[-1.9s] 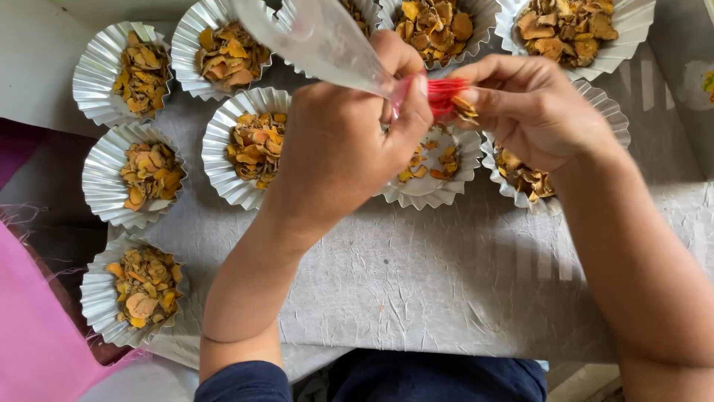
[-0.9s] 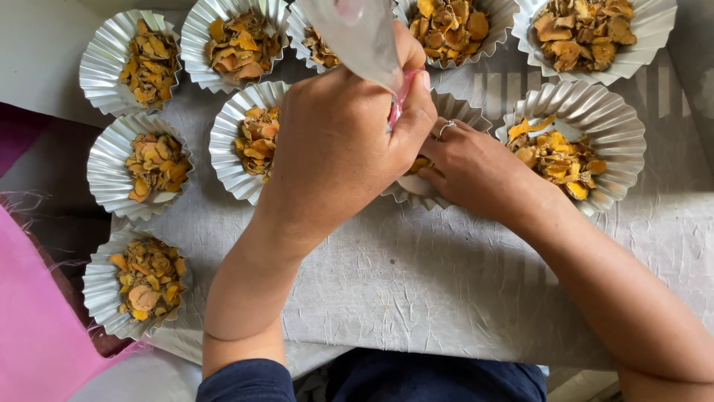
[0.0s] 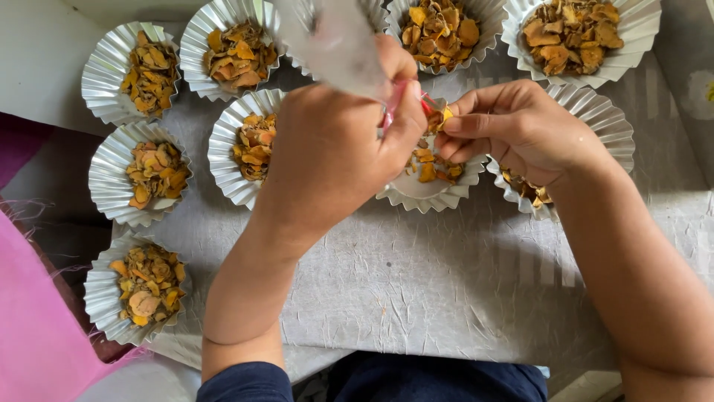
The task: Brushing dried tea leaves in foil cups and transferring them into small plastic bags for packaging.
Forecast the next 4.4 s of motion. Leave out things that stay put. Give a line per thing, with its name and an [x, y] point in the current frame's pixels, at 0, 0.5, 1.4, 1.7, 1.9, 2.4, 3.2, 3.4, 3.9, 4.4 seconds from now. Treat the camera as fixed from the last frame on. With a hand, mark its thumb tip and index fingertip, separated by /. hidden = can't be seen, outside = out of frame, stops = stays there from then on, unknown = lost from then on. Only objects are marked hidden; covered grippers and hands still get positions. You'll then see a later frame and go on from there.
red silicone brush with clear handle: [359, 65] [346, 69] [356, 65] [351, 61] [354, 64] [353, 68] [376, 58] [383, 58] [381, 55] [392, 55]
left hand: [412, 83]/[403, 100] [404, 87]/[396, 100] [397, 91]/[400, 89] [396, 88]/[394, 94] [396, 90]/[398, 99] [412, 93]/[405, 107] [412, 100]/[406, 115] [410, 101]/[406, 106] [401, 95]/[398, 88] [400, 92]/[390, 91]
right hand: [452, 129]/[444, 131] [534, 170]/[526, 155] [445, 168]/[432, 164] [427, 183]/[430, 153] [427, 165]/[424, 153] [433, 152]/[421, 145] [511, 150]/[494, 134] [566, 154]/[554, 138] [393, 184]/[402, 137] [427, 157]/[424, 144]

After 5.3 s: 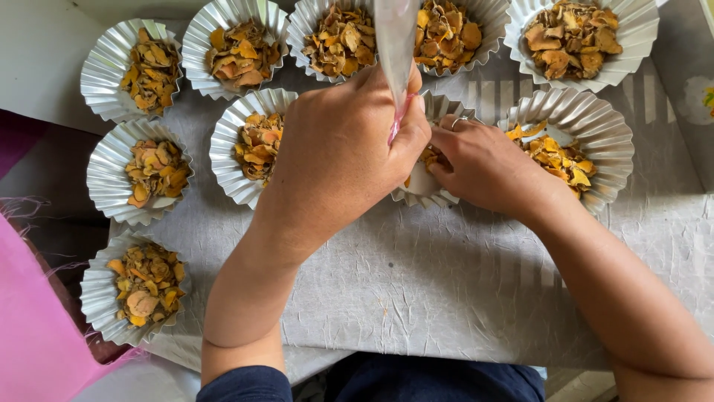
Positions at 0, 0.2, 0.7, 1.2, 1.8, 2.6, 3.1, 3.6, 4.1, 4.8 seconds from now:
red silicone brush with clear handle: [396, 58] [368, 63] [345, 97] [372, 55] [353, 46] [379, 45] [368, 49] [335, 90] [319, 63] [354, 45]
left hand: [413, 99]/[409, 88] [410, 94]/[409, 97] [444, 94]/[432, 95] [420, 85]/[411, 101] [392, 81]/[386, 85] [399, 89]/[397, 71] [405, 93]/[399, 101] [434, 92]/[423, 95] [401, 77]/[394, 95] [381, 77]/[379, 60]
right hand: [433, 166]/[443, 159] [430, 165]/[427, 155] [460, 121]/[447, 92] [548, 143]/[549, 115] [424, 145]/[426, 156] [422, 149]/[425, 150] [423, 154]/[427, 160] [459, 108]/[446, 98] [571, 169]/[555, 154] [447, 147]/[447, 151]

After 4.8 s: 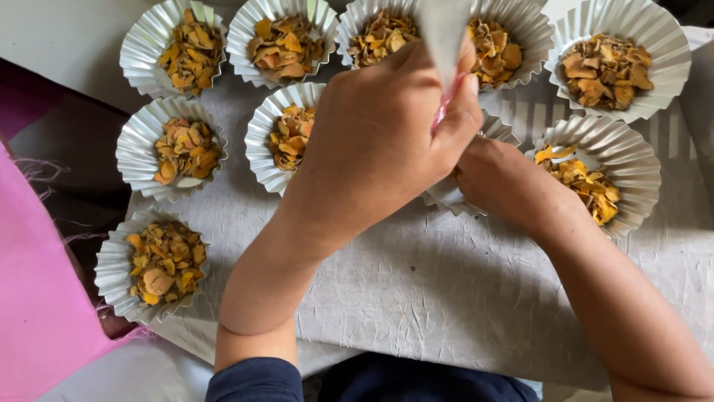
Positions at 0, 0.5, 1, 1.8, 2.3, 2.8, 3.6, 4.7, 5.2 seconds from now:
red silicone brush with clear handle: [444, 47] [470, 46] [450, 50] [441, 53] [428, 76] [490, 70] [487, 76] [465, 63] [431, 31]
left hand: [466, 81]/[464, 64] [467, 82]/[460, 23] [470, 87]/[463, 71] [478, 93]/[475, 96] [524, 107]/[516, 110] [499, 132]/[493, 144] [499, 132]/[494, 138] [478, 106]/[468, 119] [453, 68]/[424, 97]
right hand: [477, 161]/[475, 164] [446, 175]/[427, 140] [441, 162]/[442, 155] [461, 171]/[456, 161] [514, 125]/[509, 107] [579, 159]/[581, 151] [549, 158]/[530, 147] [513, 160]/[503, 145] [419, 167]/[435, 134]

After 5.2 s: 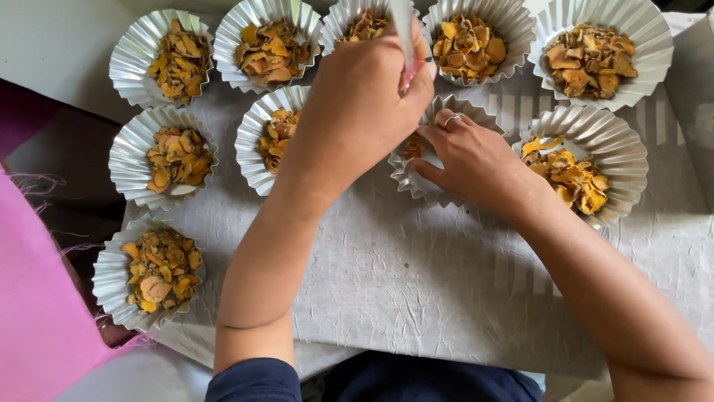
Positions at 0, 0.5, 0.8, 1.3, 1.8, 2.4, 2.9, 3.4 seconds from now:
red silicone brush with clear handle: [404, 31] [405, 34] [405, 33] [414, 38] [404, 35] [423, 36] [414, 39] [374, 27]
left hand: [429, 66]/[402, 96] [423, 67]/[393, 93] [420, 68]/[399, 84] [467, 80]/[457, 87] [435, 72]/[424, 92] [440, 86]/[427, 91] [465, 73]/[461, 81] [433, 57]/[430, 75]
right hand: [407, 165]/[422, 131] [406, 158]/[403, 143] [401, 153]/[415, 156] [466, 118]/[463, 116] [579, 150]/[582, 150] [424, 147]/[427, 154] [457, 125]/[455, 125] [591, 132]/[586, 136]

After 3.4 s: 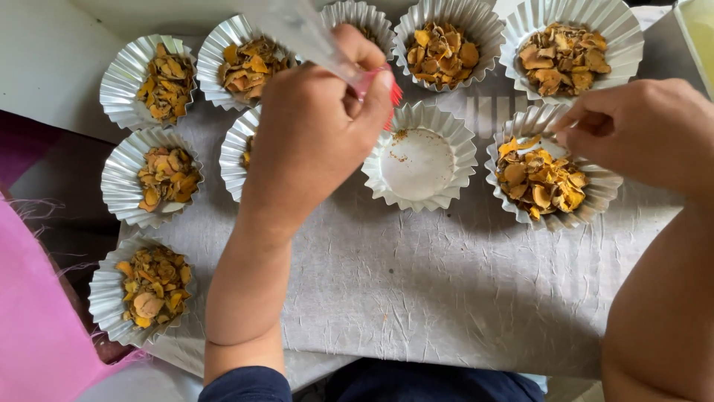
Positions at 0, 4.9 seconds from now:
red silicone brush with clear handle: [324, 50] [341, 90]
fluted foil cup of dried orange slices: [553, 168] [412, 166]
left hand: [385, 74]/[383, 92] [429, 223]/[413, 213]
right hand: [564, 133]/[561, 136] outside

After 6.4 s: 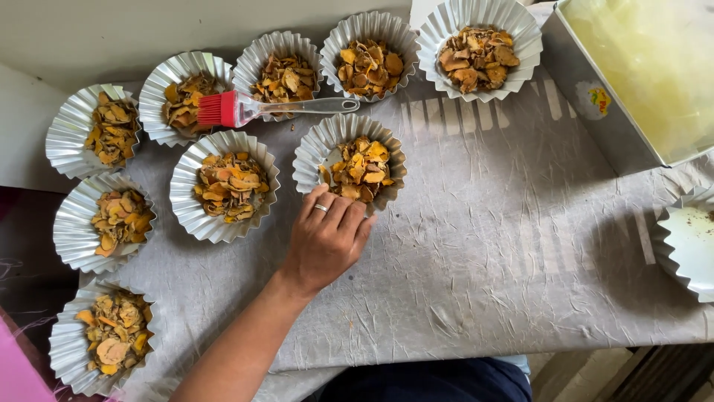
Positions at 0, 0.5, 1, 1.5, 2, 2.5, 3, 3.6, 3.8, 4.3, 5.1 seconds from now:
fluted foil cup of dried orange slices: [349, 165] [348, 164] [348, 164] [348, 164] [348, 164] [347, 166] [385, 188] stops
small clear plastic bag: hidden [458, 168] [465, 183] [467, 192] [458, 199] [469, 170] [454, 165] [458, 172] [458, 171] [454, 180] [492, 165]
pinch of dried orange slices: hidden hidden hidden hidden hidden hidden hidden hidden [385, 176] [406, 190] [473, 180]
left hand: [377, 218]/[360, 208] [398, 202]/[383, 146] [447, 225]/[428, 167] [433, 215]/[454, 200] [435, 244]/[451, 177] [369, 178]/[367, 150] [396, 215]/[401, 170] [377, 188]/[379, 192] [379, 191]/[386, 170] [398, 202]/[408, 170] [389, 172]/[387, 149]

